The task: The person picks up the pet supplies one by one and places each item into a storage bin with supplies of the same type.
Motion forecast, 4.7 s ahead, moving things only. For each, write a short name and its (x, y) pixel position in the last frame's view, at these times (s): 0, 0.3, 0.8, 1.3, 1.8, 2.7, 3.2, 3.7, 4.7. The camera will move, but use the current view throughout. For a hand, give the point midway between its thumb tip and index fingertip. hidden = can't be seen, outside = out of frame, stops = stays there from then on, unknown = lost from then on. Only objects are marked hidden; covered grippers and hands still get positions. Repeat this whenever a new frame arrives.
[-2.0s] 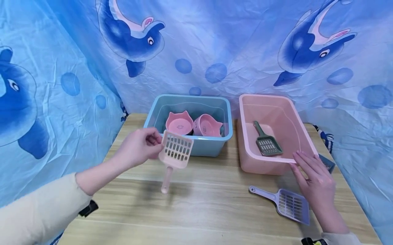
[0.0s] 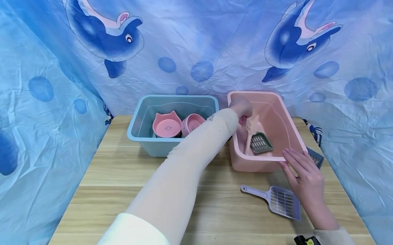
beige litter scoop: (252, 129) (239, 133) stops
left hand: (243, 114) (247, 110) (246, 107) (240, 133) (229, 153) (197, 144) (189, 142) stops
right hand: (280, 158) (280, 157) (280, 157) (280, 157) (280, 157) (280, 158) (280, 159) (283, 166) (244, 190)

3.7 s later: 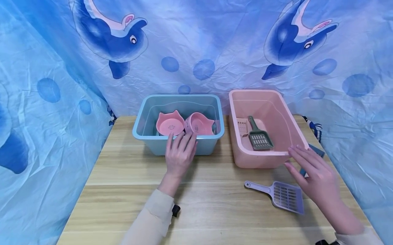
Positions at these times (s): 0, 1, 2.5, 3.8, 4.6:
lavender litter scoop: (278, 193) (275, 193) (279, 199) (272, 118) (255, 130)
right hand: (286, 158) (249, 185) (251, 192) (252, 97) (242, 114)

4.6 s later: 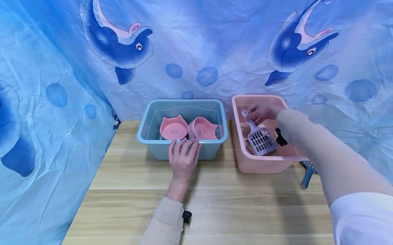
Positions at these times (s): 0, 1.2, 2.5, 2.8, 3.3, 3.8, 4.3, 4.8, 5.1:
lavender litter scoop: (258, 135) (253, 143) stops
dark blue litter scoop: (310, 169) (310, 169) (310, 169) (314, 166) (313, 165) (314, 165) (314, 165) (312, 167) (315, 160)
right hand: (244, 119) (291, 109) (320, 170) (317, 173) (312, 173) (308, 171) (303, 172) (307, 173) (312, 171)

